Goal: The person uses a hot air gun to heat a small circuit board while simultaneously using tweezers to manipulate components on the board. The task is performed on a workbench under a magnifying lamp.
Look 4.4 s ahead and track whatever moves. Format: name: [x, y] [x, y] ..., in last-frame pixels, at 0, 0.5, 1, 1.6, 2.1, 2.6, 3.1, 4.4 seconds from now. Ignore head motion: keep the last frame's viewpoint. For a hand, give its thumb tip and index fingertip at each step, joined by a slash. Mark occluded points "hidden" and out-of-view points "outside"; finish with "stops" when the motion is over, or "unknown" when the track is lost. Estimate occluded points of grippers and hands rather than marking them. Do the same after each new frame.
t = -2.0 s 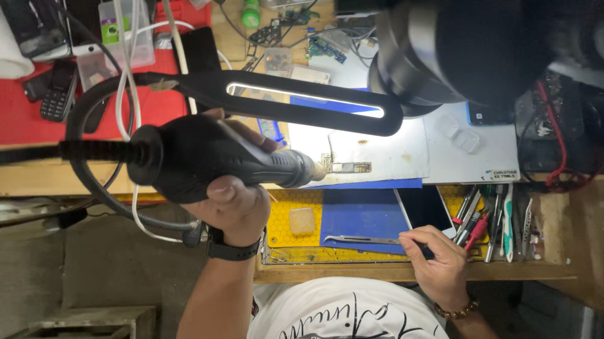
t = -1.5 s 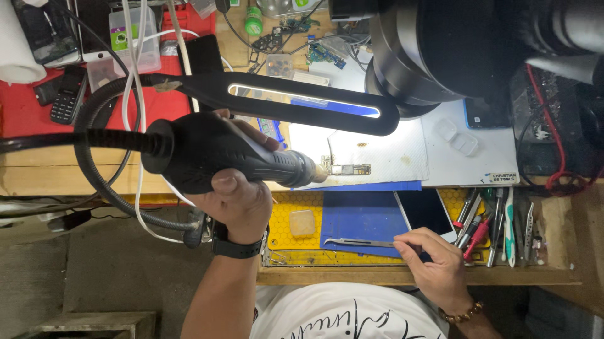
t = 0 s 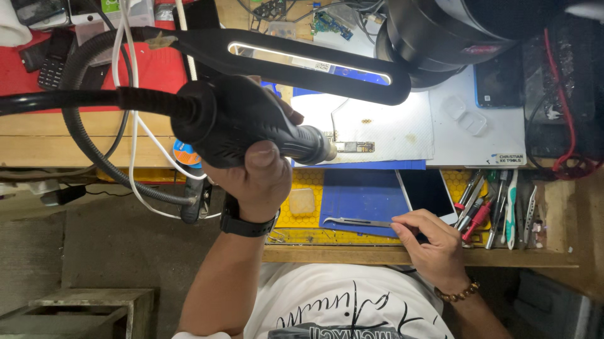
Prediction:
black hot air gun: [247, 124] [299, 114] [309, 114] [244, 115] [235, 113] [237, 119] [235, 121] [232, 110]
left hand: [268, 156]/[255, 93] [325, 146]/[310, 91] [336, 148]/[315, 88] [270, 145]/[248, 83] [266, 139]/[242, 86] [259, 142]/[251, 93] [256, 147]/[251, 100] [257, 135]/[238, 82]

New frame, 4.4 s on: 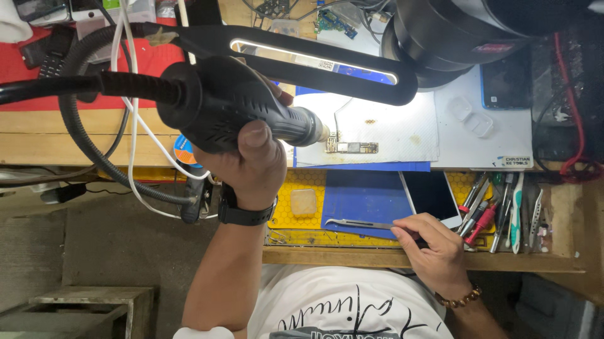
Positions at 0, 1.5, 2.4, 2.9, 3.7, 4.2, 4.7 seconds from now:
black hot air gun: [236, 107] [250, 114] [304, 117] [319, 111] [314, 113] [300, 113] [304, 116]
curved metal tweezers: [371, 224] [371, 224] [371, 224] [372, 225] [349, 225] [393, 219] [425, 148]
left hand: [261, 133]/[242, 79] [278, 146]/[254, 86] [332, 147]/[312, 94] [350, 141]/[333, 95] [344, 140]/[317, 89] [324, 141]/[312, 95] [325, 143]/[309, 88]
right hand: [394, 229]/[397, 225] [393, 230]/[396, 225] [392, 231]/[395, 225] [394, 232]/[397, 224] [357, 232]/[359, 219] [392, 224]/[396, 212] [429, 158]/[430, 148]

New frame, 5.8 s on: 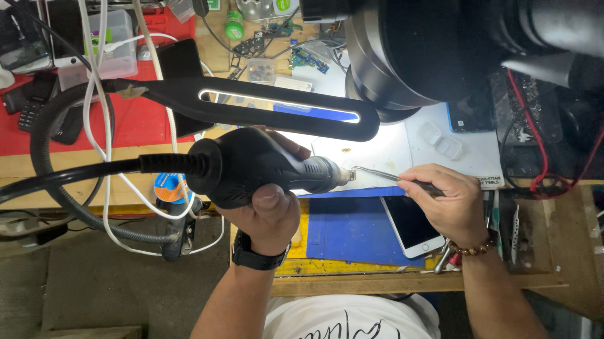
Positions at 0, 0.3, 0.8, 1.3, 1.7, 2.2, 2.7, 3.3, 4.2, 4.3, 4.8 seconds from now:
left hand: [277, 197]/[262, 140] [272, 196]/[259, 139] [276, 198]/[269, 137] [276, 199]/[271, 139] [278, 197]/[268, 135] [275, 197]/[270, 139] [273, 200]/[274, 146] [274, 202]/[268, 142] [266, 206]/[264, 148] [267, 205]/[263, 146] [274, 198]/[270, 151]

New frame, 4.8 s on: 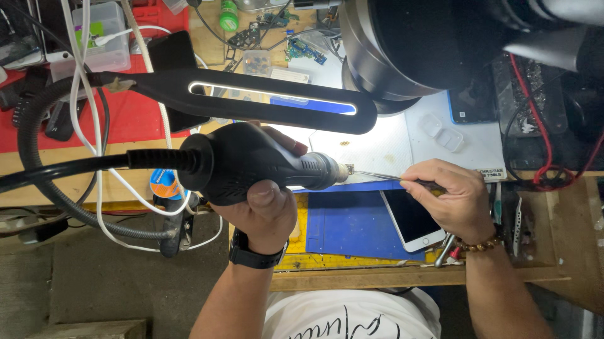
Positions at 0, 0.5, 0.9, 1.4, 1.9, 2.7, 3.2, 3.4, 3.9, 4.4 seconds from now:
black hot air gun: [253, 163] [250, 163] [250, 165] [249, 166] [240, 165] [221, 165] [197, 172] [217, 162] [176, 172] [181, 175]
curved metal tweezers: [395, 178] [395, 177] [394, 178] [393, 178] [393, 178] [397, 194] [384, 198] [381, 192] [380, 186] [381, 186]
left hand: [270, 192]/[266, 144] [267, 196]/[269, 139] [265, 195]/[278, 155] [265, 197]/[280, 158] [255, 197]/[261, 147] [229, 200]/[224, 134] [210, 203]/[213, 147] [231, 191]/[232, 140] [195, 203]/[197, 149] [204, 210]/[203, 148]
right hand: [404, 182]/[406, 178] [403, 182]/[406, 178] [402, 182]/[405, 179] [401, 183]/[404, 178] [402, 183]/[404, 180] [409, 199]/[415, 191] [396, 202]/[400, 197] [391, 196]/[395, 192] [389, 191]/[394, 189] [389, 189]/[393, 187]

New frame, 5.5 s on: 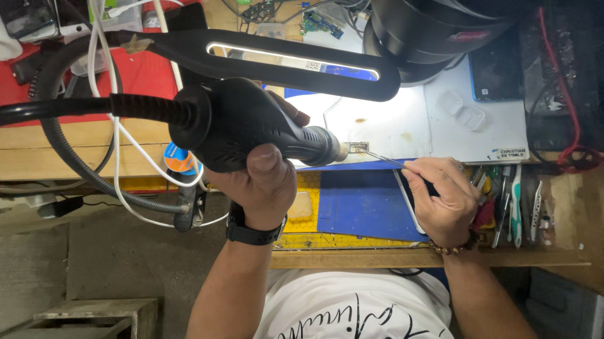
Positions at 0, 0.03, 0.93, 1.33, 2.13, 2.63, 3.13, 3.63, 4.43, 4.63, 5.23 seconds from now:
black hot air gun: [247, 125] [249, 124] [285, 117] [287, 114] [246, 117] [223, 120] [212, 122] [209, 121] [202, 125] [197, 128] [199, 138]
left hand: [271, 158]/[262, 104] [272, 157]/[264, 105] [310, 145]/[296, 94] [311, 145]/[295, 95] [270, 143]/[257, 95] [247, 145]/[231, 98] [233, 145]/[218, 99] [231, 145]/[215, 97] [225, 148]/[209, 102] [222, 153]/[209, 106] [224, 170]/[215, 115]

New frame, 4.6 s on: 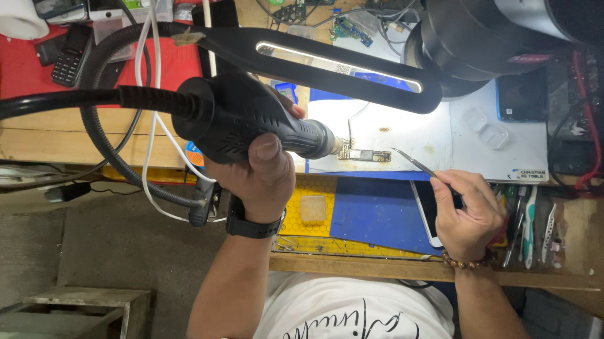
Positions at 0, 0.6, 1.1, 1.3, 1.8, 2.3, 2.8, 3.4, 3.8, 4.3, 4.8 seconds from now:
black hot air gun: [245, 119] [248, 129] [251, 127] [258, 132] [285, 129] [261, 128] [292, 130] [328, 123] [338, 122] [340, 119] [321, 113]
left hand: [272, 145]/[255, 99] [274, 162]/[260, 108] [279, 160]/[265, 108] [285, 169]/[270, 109] [315, 167]/[301, 112] [291, 165]/[274, 102] [319, 167]/[310, 110] [354, 159]/[338, 97] [368, 159]/[348, 102] [370, 152]/[352, 100] [354, 144]/[337, 98]

